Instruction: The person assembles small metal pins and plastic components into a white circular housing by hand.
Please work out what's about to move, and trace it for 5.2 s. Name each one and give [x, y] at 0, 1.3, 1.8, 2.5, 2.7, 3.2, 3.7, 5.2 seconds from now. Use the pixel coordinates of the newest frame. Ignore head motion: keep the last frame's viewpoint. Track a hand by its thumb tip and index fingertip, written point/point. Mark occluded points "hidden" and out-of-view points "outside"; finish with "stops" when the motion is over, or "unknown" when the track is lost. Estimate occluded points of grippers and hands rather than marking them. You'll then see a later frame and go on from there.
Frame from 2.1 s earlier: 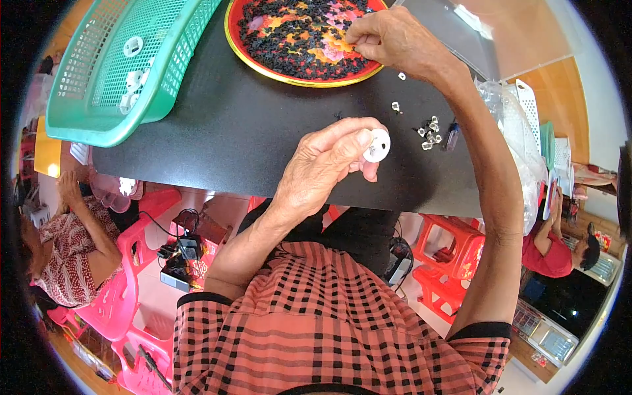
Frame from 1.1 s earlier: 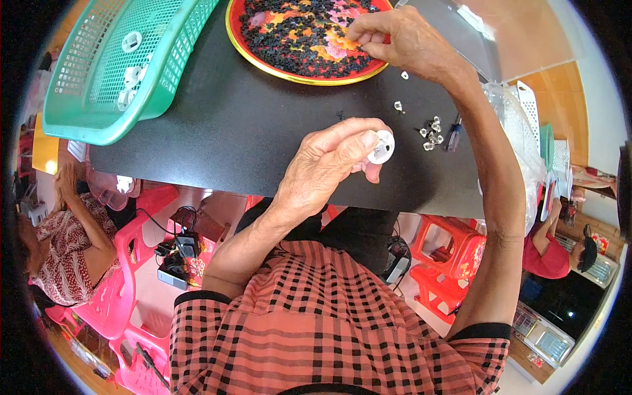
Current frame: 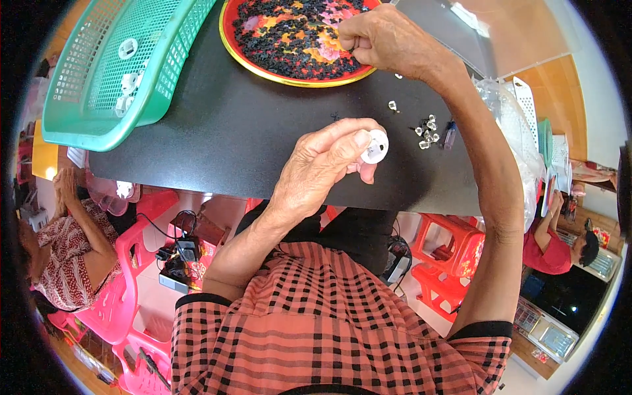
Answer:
white circular plastic housing: [374, 146] [362, 134] [364, 134] [363, 137] stops
left hand: [358, 133]/[378, 134] [345, 120]/[364, 123] [344, 120]/[370, 123] [342, 115]/[370, 133] [343, 115]/[372, 130] [344, 115]/[369, 136] [342, 114]/[367, 130] [345, 122]/[370, 124]
right hand: [358, 43]/[354, 41] [376, 133]/[372, 124] [376, 128]/[372, 116] [381, 131]/[372, 124] [378, 131]/[373, 124] [375, 134]/[375, 126] [368, 157]/[368, 131] [363, 157]/[369, 137]

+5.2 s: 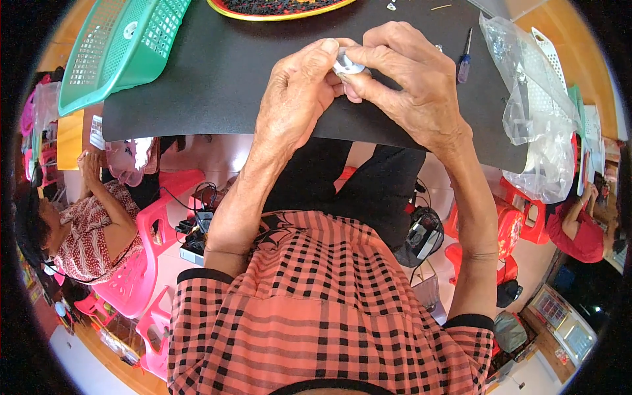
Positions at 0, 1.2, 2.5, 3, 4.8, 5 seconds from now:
white circular plastic housing: [349, 62] [354, 65] [354, 49] [352, 51] hidden hidden
small black plastic piece: hidden [356, 60] [356, 46] [354, 48] hidden hidden
left hand: [326, 42]/[362, 50] [331, 46]/[363, 48] [334, 39]/[366, 38] [332, 40]/[361, 42] [328, 74]/[337, 70] [334, 76]/[340, 71]
right hand: [356, 80]/[357, 56] [379, 74]/[381, 50] [391, 61]/[384, 56] [390, 72]/[385, 65] [414, 76]/[414, 62] [412, 54]/[410, 38]

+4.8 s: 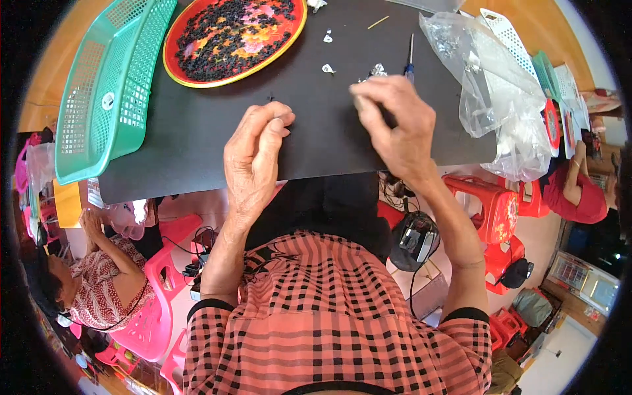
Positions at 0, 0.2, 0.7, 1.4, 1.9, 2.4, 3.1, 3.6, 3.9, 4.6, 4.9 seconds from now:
white circular plastic housing: [316, 4] [316, 4] [316, 4] [316, 4] [317, 7] [285, 87] [302, 105] [309, 106] [309, 108] [301, 100] [309, 99]
left hand: [278, 122]/[287, 115] [284, 122]/[290, 115] [287, 126]/[296, 116] [287, 134]/[294, 126] [290, 129]/[294, 119] [260, 91]/[285, 74] [285, 98]/[293, 77] [279, 101]/[306, 90] [287, 102]/[306, 91] [278, 96]/[292, 82] [285, 97]/[297, 81]
right hand: [357, 103]/[353, 90] [353, 80]/[349, 66] [330, 34]/[323, 21] [230, 71]/[229, 67] [322, 10]/[321, 1] [305, 94]/[296, 84] [304, 122]/[302, 83] [303, 123]/[306, 86] [305, 123]/[306, 88] [306, 118]/[310, 75] [307, 117]/[309, 77]

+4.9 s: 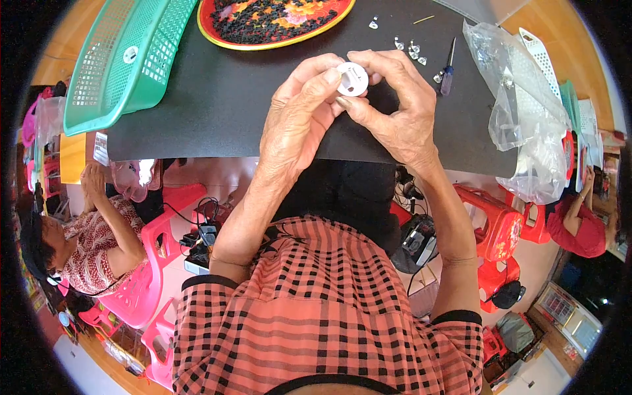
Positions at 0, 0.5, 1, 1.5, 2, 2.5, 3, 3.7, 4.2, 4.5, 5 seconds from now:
white circular plastic housing: [352, 80] [350, 82] [345, 87] [346, 83] [357, 83] [361, 85] [353, 85] [347, 93] [347, 92] [349, 95] [336, 83]
left hand: [327, 74]/[340, 60] [326, 76]/[339, 65] [318, 68]/[338, 65] [322, 69]/[338, 66] [326, 71]/[338, 66] [342, 78]/[342, 70] [317, 71]/[330, 66] [319, 74]/[345, 73] [325, 78]/[350, 79] [329, 81]/[355, 84] [308, 74]/[335, 73]
right hand: [344, 98]/[355, 58] [345, 100]/[353, 62] [343, 104]/[351, 65] [345, 103]/[354, 62] [351, 97]/[357, 66] [344, 101]/[355, 61] [351, 100]/[352, 74] [343, 113]/[344, 69] [343, 114]/[347, 70] [346, 115]/[348, 74] [399, 70]/[398, 55]

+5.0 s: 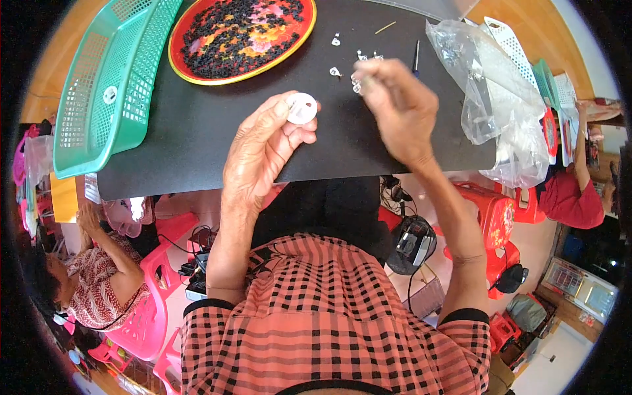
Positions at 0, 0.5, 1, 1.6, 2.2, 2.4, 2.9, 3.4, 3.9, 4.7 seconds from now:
small metal contact pin: hidden hidden [309, 82] [291, 111] [293, 109] [296, 110] [292, 106] [297, 108] [301, 110] [301, 112]
right hand: [362, 84]/[359, 70] [366, 64]/[363, 58] [324, 92]/[319, 79] [302, 111]/[300, 101] [305, 114]/[299, 96] [307, 119]/[298, 101] [308, 110]/[299, 96] [311, 119]/[300, 105] [322, 109]/[313, 98] [318, 120]/[310, 108]

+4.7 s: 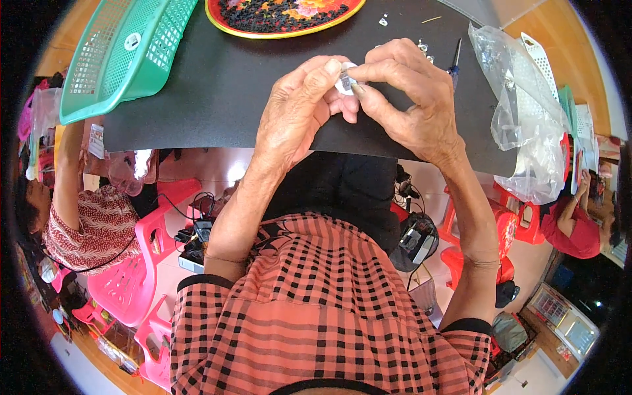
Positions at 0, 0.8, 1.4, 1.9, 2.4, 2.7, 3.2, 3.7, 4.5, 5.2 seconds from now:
white circular plastic housing: [347, 79] [347, 80] [347, 79] [344, 78] [346, 77] [350, 85] [359, 90] [362, 94] [364, 95] [359, 91]
left hand: [328, 62]/[353, 66] [335, 63]/[357, 68] [329, 60]/[357, 67] [325, 60]/[355, 66] [327, 59]/[356, 67] [329, 67]/[359, 73] [344, 78]/[367, 82] [351, 82]/[373, 86] [354, 86]/[373, 89] [348, 78]/[370, 84]
right hand: [361, 92]/[357, 76] [376, 86]/[353, 69] [364, 90]/[355, 73] [372, 79]/[361, 66] [369, 88]/[357, 73] [372, 82]/[362, 67] outside outside [324, 4]/outside [326, 5]/[322, 2]

